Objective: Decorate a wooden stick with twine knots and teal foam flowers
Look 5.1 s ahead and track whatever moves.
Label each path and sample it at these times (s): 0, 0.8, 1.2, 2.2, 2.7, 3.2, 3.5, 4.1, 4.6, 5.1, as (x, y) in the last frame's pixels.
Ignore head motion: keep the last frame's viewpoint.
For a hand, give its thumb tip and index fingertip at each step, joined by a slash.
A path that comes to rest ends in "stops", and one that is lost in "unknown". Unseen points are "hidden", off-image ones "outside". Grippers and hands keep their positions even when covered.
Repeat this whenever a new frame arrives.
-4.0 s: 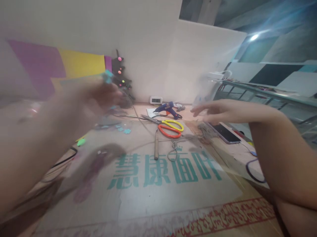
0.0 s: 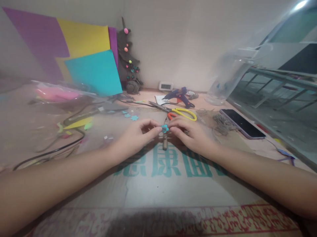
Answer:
teal foam flower: (165, 128) (166, 129) (166, 130) (164, 126) (165, 128) (165, 127) (164, 127) (160, 123) stops
length of twine: (167, 135) (167, 136) (167, 137) (178, 129) (178, 129) (175, 129) (174, 130) (171, 132) stops
blue hot glue gun: (179, 96) (179, 96) (179, 96) (179, 96) (178, 94) (189, 85) (200, 98) (195, 123) (194, 127) (193, 128)
left hand: (164, 128)/(162, 133) (166, 131)/(164, 137) (166, 132)/(165, 138) (163, 127)/(160, 133) (163, 128)/(161, 134) (162, 129)/(160, 134) (162, 129)/(160, 134) (159, 125)/(155, 130) stops
right hand: (170, 128)/(167, 132) (168, 131)/(170, 136) (169, 131)/(170, 136) (200, 99)/(199, 101) (177, 104)/(180, 101) (183, 94)/(182, 96) (189, 107)/(189, 112) (186, 128)/(188, 132) (182, 131)/(187, 133) (181, 132)/(185, 133)

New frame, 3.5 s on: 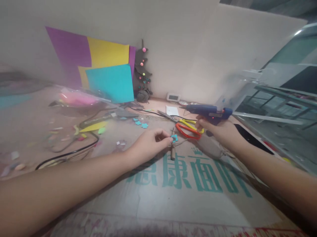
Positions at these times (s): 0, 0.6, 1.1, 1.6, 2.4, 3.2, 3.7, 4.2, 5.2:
teal foam flower: (175, 138) (170, 133) (169, 132) (169, 133) (169, 133) (169, 132) (169, 132) (169, 130) (167, 125)
blue hot glue gun: (211, 113) (206, 136) (205, 141) (204, 141) (204, 141) (204, 140) (204, 141) (221, 117) (189, 109)
left hand: (173, 139)/(170, 144) (170, 135)/(165, 140) (168, 135)/(164, 139) (168, 135)/(165, 139) (169, 136)/(165, 140) (168, 134)/(165, 138) (168, 134)/(165, 138) (169, 132)/(164, 137) (166, 127)/(163, 130)
right hand: (198, 119)/(198, 124) (196, 140)/(197, 144) (192, 143)/(196, 145) (190, 144)/(194, 145) (191, 144)/(197, 147) (192, 143)/(198, 145) (191, 144)/(197, 147) (212, 119)/(203, 127) (194, 115)/(195, 115)

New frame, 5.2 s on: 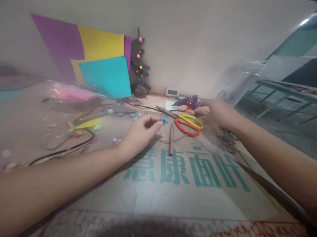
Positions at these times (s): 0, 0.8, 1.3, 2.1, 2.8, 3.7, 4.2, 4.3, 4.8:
teal foam flower: (164, 120) (168, 128) (171, 135) (173, 138) (173, 137) (172, 138) (174, 139) (174, 140) (172, 137)
length of twine: (178, 138) (176, 131) (177, 136) stops
left hand: (164, 122)/(160, 125) (168, 129)/(164, 134) (169, 136)/(167, 140) (170, 140)/(169, 143) (172, 137)/(171, 141) stops
right hand: (193, 110)/(194, 110) (185, 129)/(182, 132) (180, 133)/(176, 135) (178, 135)/(173, 134) (182, 133)/(175, 134) (179, 136)/(177, 137) stops

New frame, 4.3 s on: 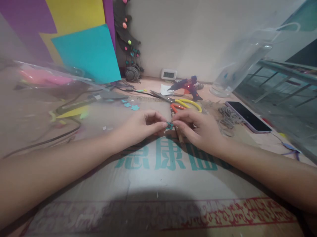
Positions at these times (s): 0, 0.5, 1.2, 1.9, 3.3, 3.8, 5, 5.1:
teal foam flower: (170, 126) (168, 123) (168, 124) (168, 125) (168, 126) (168, 126) (164, 119) (164, 118)
length of twine: (172, 123) (171, 122) (171, 122) (170, 123) (169, 123) (168, 122) (169, 114) (169, 113)
left hand: (170, 124)/(166, 128) (168, 124)/(166, 125) (168, 124)/(166, 127) (168, 124)/(167, 128) (167, 125)/(167, 127) (168, 124)/(166, 128) (164, 117)/(160, 122) (165, 116)/(160, 122)
right hand: (174, 121)/(173, 124) (175, 121)/(173, 124) (174, 123)/(171, 126) (172, 124)/(170, 126) (170, 122)/(172, 126) (173, 121)/(170, 125) (181, 115)/(179, 115) (181, 115)/(179, 115)

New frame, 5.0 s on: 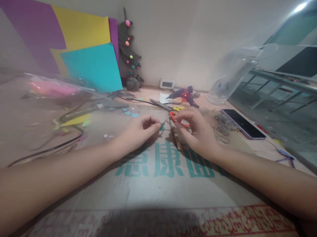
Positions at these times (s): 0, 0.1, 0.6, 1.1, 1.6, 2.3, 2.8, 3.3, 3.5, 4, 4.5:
right hand: (178, 124)/(176, 123) (178, 124)/(176, 123) (183, 126)/(182, 130) (178, 124)/(175, 119) (179, 125)/(175, 121) (176, 123)/(172, 121) (170, 126)/(168, 124) (167, 129)/(172, 132) (167, 131)/(166, 130) (169, 128)/(169, 134) (168, 129)/(172, 134)

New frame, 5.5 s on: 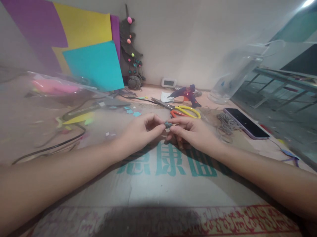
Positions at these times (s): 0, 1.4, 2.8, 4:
right hand: (168, 128)/(162, 125) (169, 127)/(173, 129) (167, 131)/(167, 119) (168, 127)/(163, 123)

